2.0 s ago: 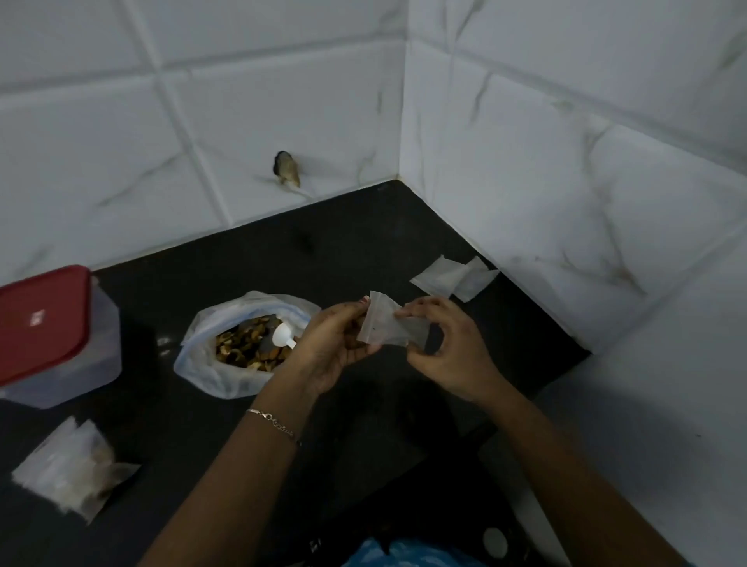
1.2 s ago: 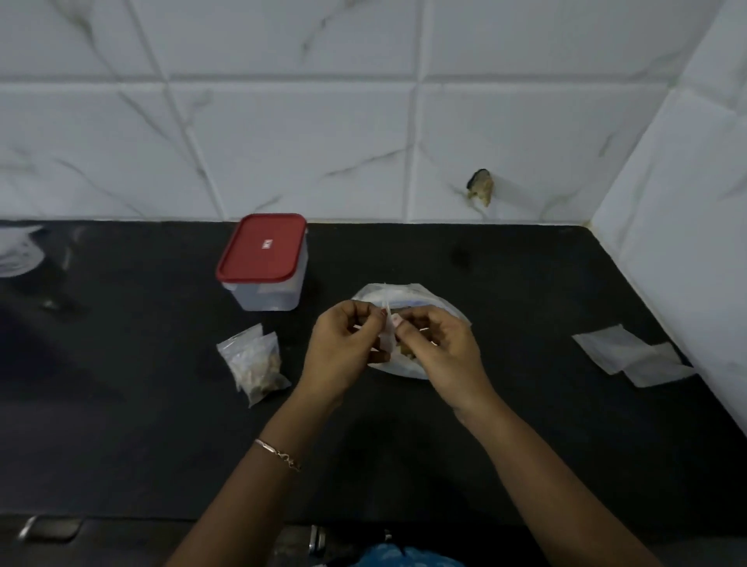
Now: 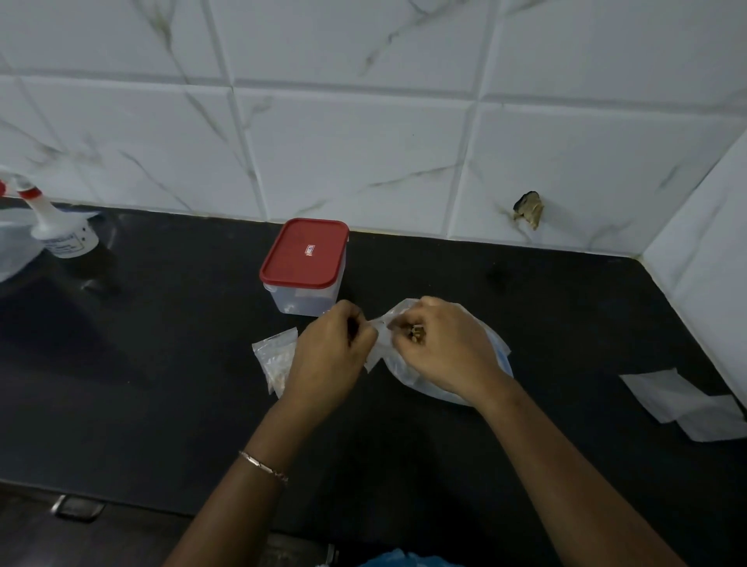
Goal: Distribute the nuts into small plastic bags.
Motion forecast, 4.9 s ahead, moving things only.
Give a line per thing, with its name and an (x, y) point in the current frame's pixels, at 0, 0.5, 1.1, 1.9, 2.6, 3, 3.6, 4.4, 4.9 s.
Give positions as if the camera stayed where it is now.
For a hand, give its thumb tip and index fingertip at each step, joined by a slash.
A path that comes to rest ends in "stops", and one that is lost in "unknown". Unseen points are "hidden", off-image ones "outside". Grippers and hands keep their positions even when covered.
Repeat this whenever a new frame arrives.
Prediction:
small clear zip bag: (379, 338) (383, 338) (384, 360) (387, 358) (392, 355) (401, 355) (396, 358) (403, 355) (398, 351)
white plastic measuring spoon: hidden hidden (474, 362) (457, 326) (441, 346) (434, 357) (446, 349) (429, 344) (410, 339)
left hand: (372, 321)/(372, 327) (398, 378)/(375, 296) (405, 381)/(382, 337) (402, 375)/(379, 335) (409, 356)/(390, 335) (419, 356)/(402, 337) (418, 372)/(391, 333) (430, 366)/(405, 333) (421, 361)/(398, 328)
right hand: (387, 327)/(386, 325) (389, 350)/(395, 329) (478, 376)/(486, 371) (467, 339)/(459, 330) (459, 355)/(448, 348) (445, 364)/(434, 359) (467, 362)/(456, 357) (453, 342)/(438, 343) (437, 358)/(425, 338)

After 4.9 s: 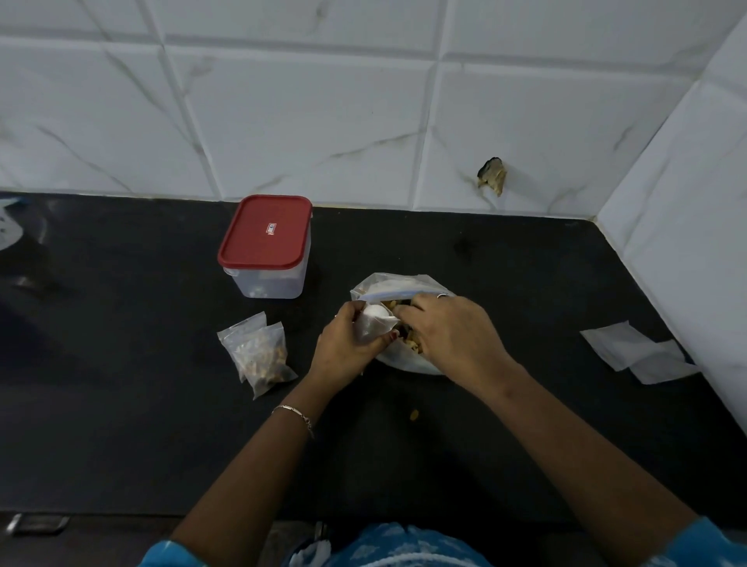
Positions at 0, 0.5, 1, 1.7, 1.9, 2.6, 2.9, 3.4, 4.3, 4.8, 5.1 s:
small clear zip bag: (372, 327) (367, 333) (362, 356) (360, 348) (363, 348) (369, 335) (367, 331) (371, 340) (395, 320) (397, 317) (391, 319)
white plastic measuring spoon: (384, 314) (401, 309) (412, 300) (410, 319) (411, 328) (411, 333) (413, 325) (423, 315) (418, 300) (410, 300) (406, 301)
left hand: (396, 336)/(370, 305) (392, 345)/(367, 311) (369, 379)/(359, 333) (373, 348)/(365, 334) (376, 345)/(368, 330) (387, 337)/(377, 315) (386, 339)/(369, 314) (396, 357)/(372, 327) (418, 328)/(397, 312) (417, 326)/(398, 299) (410, 327)/(395, 303)
right hand: (411, 331)/(399, 312) (437, 313)/(416, 308) (426, 311)/(414, 296) (430, 323)/(415, 312) (434, 331)/(421, 323) (429, 343)/(417, 334) (430, 335)/(420, 328) (450, 323)/(438, 319) (441, 293)/(423, 293) (440, 316)/(421, 298) (441, 321)/(422, 299)

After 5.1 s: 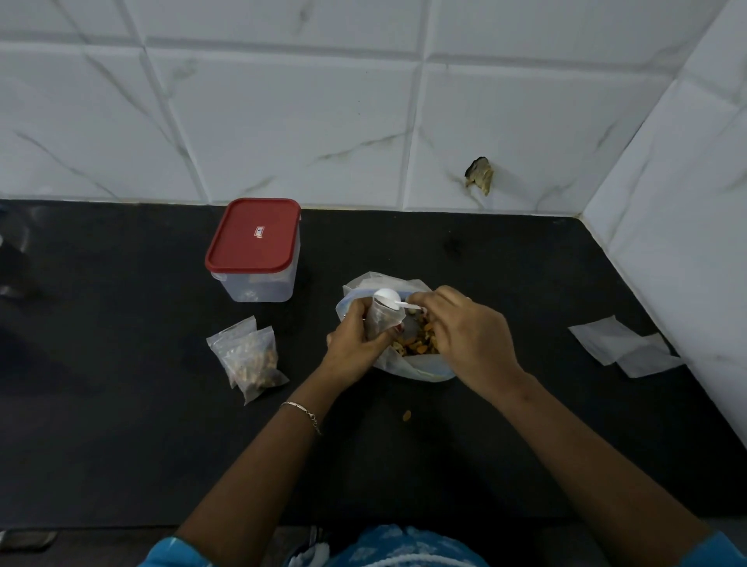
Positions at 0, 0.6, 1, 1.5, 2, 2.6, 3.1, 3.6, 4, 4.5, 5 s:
small clear zip bag: (382, 319) (371, 316) (378, 314) (377, 300) (390, 286) (394, 280) (399, 264) (401, 264) (406, 267) (403, 272) (394, 277)
white plastic measuring spoon: (396, 302) (430, 307) (425, 336) (435, 343) stops
left hand: (401, 327)/(386, 303) (395, 319)/(369, 296) (394, 321)/(372, 298) (398, 312)/(371, 278) (363, 270)/(367, 263) (364, 257)/(365, 252) (377, 244)/(378, 237) (378, 243)/(384, 237) (392, 249)/(397, 244) (396, 255)/(400, 249) (375, 259)/(373, 260)
right hand: (432, 320)/(412, 299) (459, 308)/(444, 302) (433, 322)/(433, 301) (405, 288)/(390, 285) (420, 268)/(410, 252) (422, 262)/(421, 261) (428, 251)/(429, 248) (429, 251)/(428, 245) (422, 250)/(421, 249) (407, 254)/(407, 252) (409, 250)/(416, 259)

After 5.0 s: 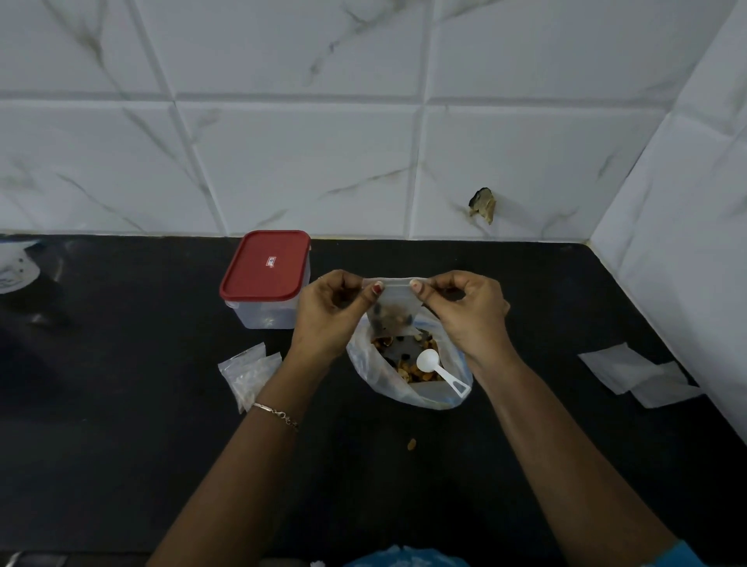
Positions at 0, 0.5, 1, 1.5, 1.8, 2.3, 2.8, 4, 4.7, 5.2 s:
small clear zip bag: (394, 305) (301, 383) (290, 394) (281, 394) stops
small clear zip bag: (619, 367) (619, 367) (619, 367) (619, 367) (619, 367) (620, 360) (594, 345) (444, 429) (428, 439) (428, 441)
left hand: (376, 288)/(374, 289) (267, 371)/(276, 372) (258, 385)/(249, 363) (437, 352)/(441, 330) (540, 387)/(545, 361) (562, 403)/(561, 378) (567, 370)/(563, 357) (446, 412)/(447, 418) (419, 433)/(414, 425) (420, 437)/(417, 422)
right hand: (408, 279)/(415, 287) (316, 349)/(315, 359) (302, 357)/(300, 361) (478, 339)/(472, 336) (608, 391)/(618, 375) (615, 381)/(618, 390) (607, 365)/(607, 361) (451, 410)/(447, 420) (434, 436)/(432, 448) (436, 440)/(431, 446)

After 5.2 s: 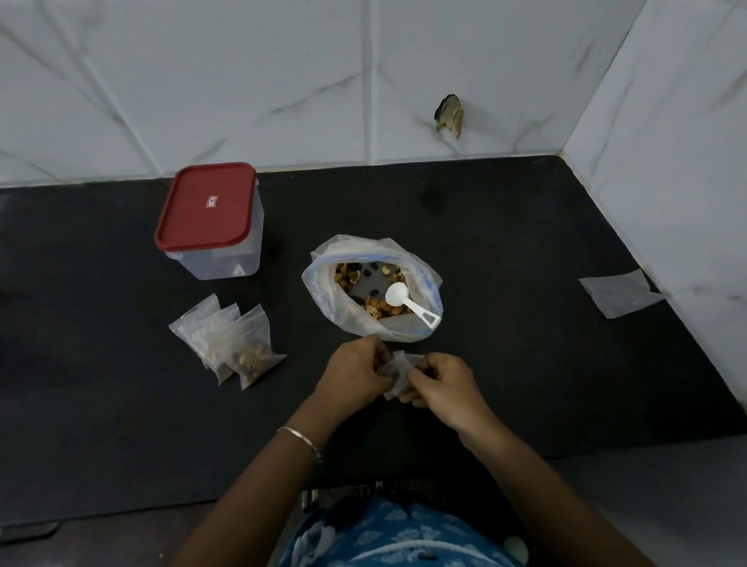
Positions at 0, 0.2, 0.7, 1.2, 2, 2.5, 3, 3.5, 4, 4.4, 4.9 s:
small clear zip bag: (400, 373) (398, 338) (373, 262) (350, 261) (321, 261) (327, 291) (323, 314) (325, 309) (337, 300) (326, 300) (329, 309)
white plastic measuring spoon: (410, 303) (410, 303) (410, 303) (410, 303) (410, 303) (410, 303) (409, 300) (369, 266) (369, 267) (369, 267) (355, 277)
left hand: (392, 370)/(389, 356) (384, 343)/(381, 324) (359, 257)/(355, 249) (339, 243)/(331, 236) (338, 288)/(329, 257) (357, 314)/(338, 252) (348, 330)/(315, 285) (349, 319)/(313, 283) (356, 310)/(331, 274) (342, 309)/(330, 292) (347, 320)/(330, 288)
right hand: (408, 371)/(403, 378) (407, 341)/(402, 346) (388, 252)/(388, 265) (367, 242)/(342, 244) (338, 258)/(331, 243) (342, 296)/(326, 263) (420, 314)/(420, 300) (394, 275)/(382, 263) (364, 274)/(357, 264) (388, 264)/(364, 261) (387, 279)/(357, 263)

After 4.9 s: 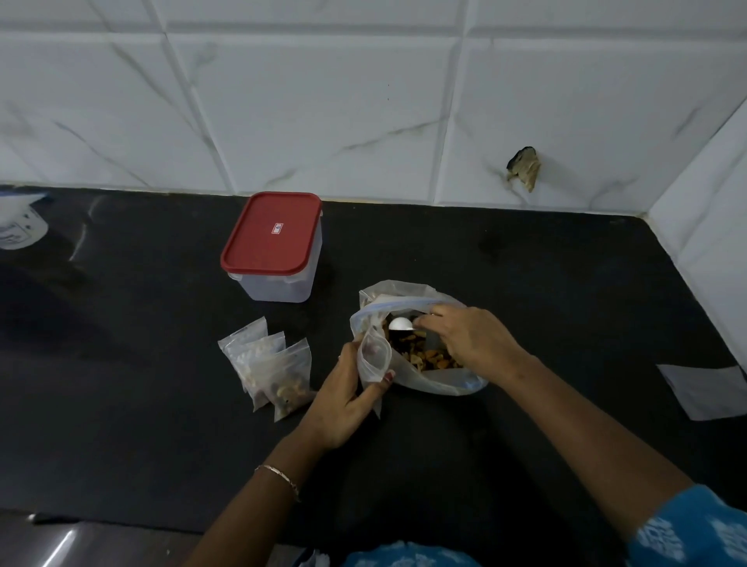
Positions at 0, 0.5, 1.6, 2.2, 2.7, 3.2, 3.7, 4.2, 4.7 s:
small clear zip bag: (373, 359) (378, 376) (394, 386) (381, 346) (404, 338) (403, 331) (400, 330) (394, 336) (390, 343)
white plastic measuring spoon: (404, 325) (431, 328) (421, 363) (434, 353) (440, 340) (417, 344) (395, 342) (434, 339) (389, 350)
left hand: (390, 373)/(377, 334) (400, 389)/(380, 357) (415, 390)/(406, 368) (404, 366)/(380, 321) (425, 357)/(400, 314) (434, 343)/(408, 305) (425, 342)/(402, 308) (415, 354)/(393, 316) (414, 355)/(391, 315)
right hand: (437, 332)/(408, 311) (457, 351)/(437, 322) (447, 363)/(432, 360) (465, 346)/(448, 345) (480, 326)/(458, 330) (447, 316)/(432, 312) (438, 345)/(421, 311) (483, 336)/(457, 323) (441, 379)/(424, 336)

